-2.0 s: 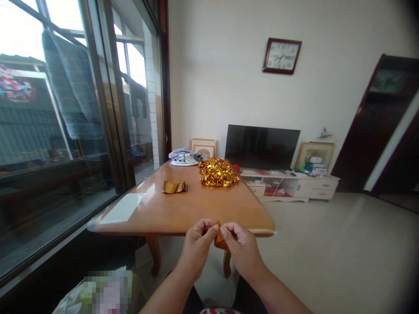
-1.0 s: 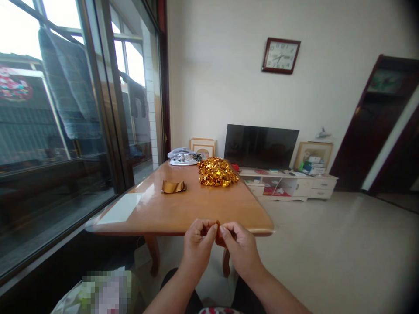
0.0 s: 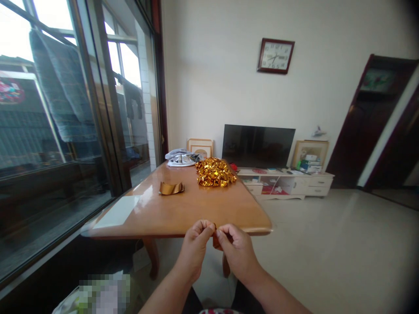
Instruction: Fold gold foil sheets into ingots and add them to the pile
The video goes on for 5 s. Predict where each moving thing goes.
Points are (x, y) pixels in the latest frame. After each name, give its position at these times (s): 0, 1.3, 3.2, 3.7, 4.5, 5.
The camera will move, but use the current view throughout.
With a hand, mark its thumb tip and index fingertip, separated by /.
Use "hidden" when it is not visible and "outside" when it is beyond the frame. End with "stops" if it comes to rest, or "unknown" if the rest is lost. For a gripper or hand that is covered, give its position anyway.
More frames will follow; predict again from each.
gold foil sheet: (215, 236) (200, 239) (204, 253) (201, 256) (192, 239) (198, 235)
left hand: (216, 226)/(213, 235) (191, 224)/(191, 232) (207, 246)/(204, 257) (209, 246)/(204, 253) (193, 229)/(192, 232) (199, 230)/(200, 228)
right hand: (219, 232)/(217, 239) (211, 235)/(211, 240) (210, 243)/(211, 246) (210, 239)/(213, 244) (206, 231)/(204, 236) (205, 227)/(200, 227)

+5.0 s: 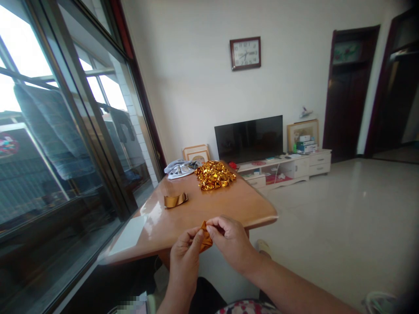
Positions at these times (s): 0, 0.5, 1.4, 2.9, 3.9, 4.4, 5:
gold foil sheet: (206, 237) (209, 243) (214, 253) (211, 237) (210, 245) (213, 252) (214, 260)
left hand: (205, 232)/(206, 230) (209, 235)/(210, 234) (213, 239)/(215, 244) (212, 237)/(212, 238) (208, 237)/(210, 242) (213, 241)/(214, 247) (216, 246)/(215, 255)
right hand: (211, 229)/(206, 229) (208, 231)/(210, 230) (215, 231)/(217, 238) (213, 230)/(217, 234) (216, 230)/(217, 236) (218, 235)/(215, 235) (223, 243)/(219, 241)

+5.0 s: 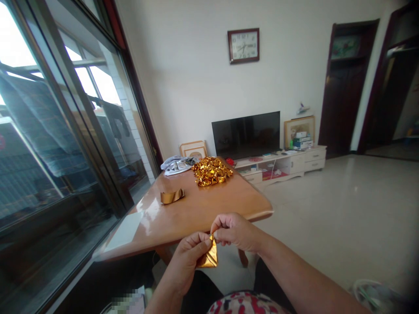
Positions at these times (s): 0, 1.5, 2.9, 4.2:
gold foil sheet: (209, 254) (219, 249) (216, 228) (219, 227)
left hand: (211, 241)/(210, 250) (216, 244)/(214, 242) (200, 232)/(202, 228) (205, 228)/(207, 225)
right hand: (217, 237)/(214, 236) (221, 233)/(226, 239) (226, 215)/(227, 222) (231, 216)/(232, 223)

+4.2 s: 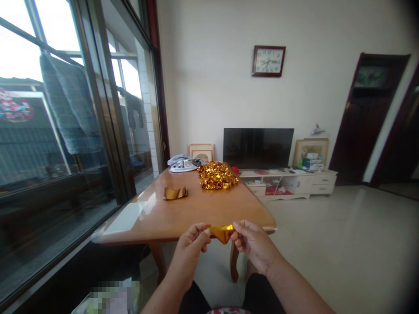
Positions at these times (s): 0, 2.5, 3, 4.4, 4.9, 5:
left hand: (209, 231)/(211, 228) (216, 235)/(210, 231) (214, 235)/(211, 226) (213, 239)/(214, 230) stops
right hand: (236, 223)/(235, 231) (228, 232)/(222, 229) (228, 233)/(224, 222) (229, 236)/(222, 228) (230, 237)/(223, 232) (229, 237)/(226, 236)

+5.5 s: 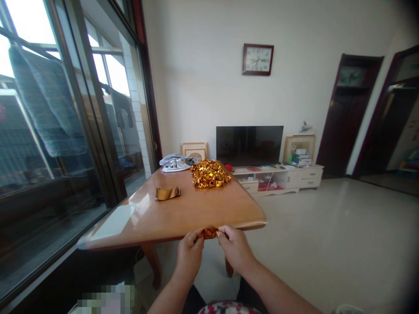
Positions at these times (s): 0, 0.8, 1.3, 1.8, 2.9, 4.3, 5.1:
gold foil sheet: (210, 233) (209, 235) (214, 241) (215, 248) (214, 234) (216, 246) (221, 250)
left hand: (204, 239)/(208, 232) (204, 240)/(210, 236) (205, 244)/(211, 245) (205, 246)/(212, 252) (216, 245)/(211, 252) (205, 242)/(205, 249) (211, 242)/(210, 250)
right hand: (221, 233)/(217, 239) (221, 234)/(219, 241) (223, 236)/(222, 241) (225, 247)/(225, 254) (225, 235)/(228, 241) (225, 239)/(226, 243) (225, 240)/(225, 244)

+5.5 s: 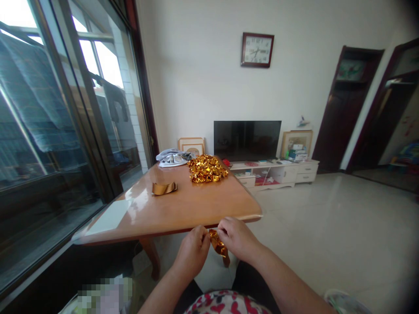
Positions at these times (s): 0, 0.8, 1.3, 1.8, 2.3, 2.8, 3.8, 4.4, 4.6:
gold foil sheet: (218, 242) (208, 230) (206, 227) (206, 226) (206, 227) (207, 230) (210, 205) (198, 186) (199, 180)
left hand: (208, 235)/(207, 243) (199, 229)/(199, 237) (197, 228)/(198, 227) (199, 233)/(203, 226) (198, 233)/(205, 228) (199, 236)/(206, 234) (209, 211)/(208, 200) (200, 189)/(200, 185) (200, 184)/(200, 180)
right hand: (221, 230)/(221, 236) (220, 223)/(223, 233) (217, 232)/(217, 238) (219, 232)/(214, 233) (217, 231)/(214, 233) (218, 231)/(217, 236) (218, 203)/(218, 210) (218, 199)/(220, 205) (217, 201)/(219, 205)

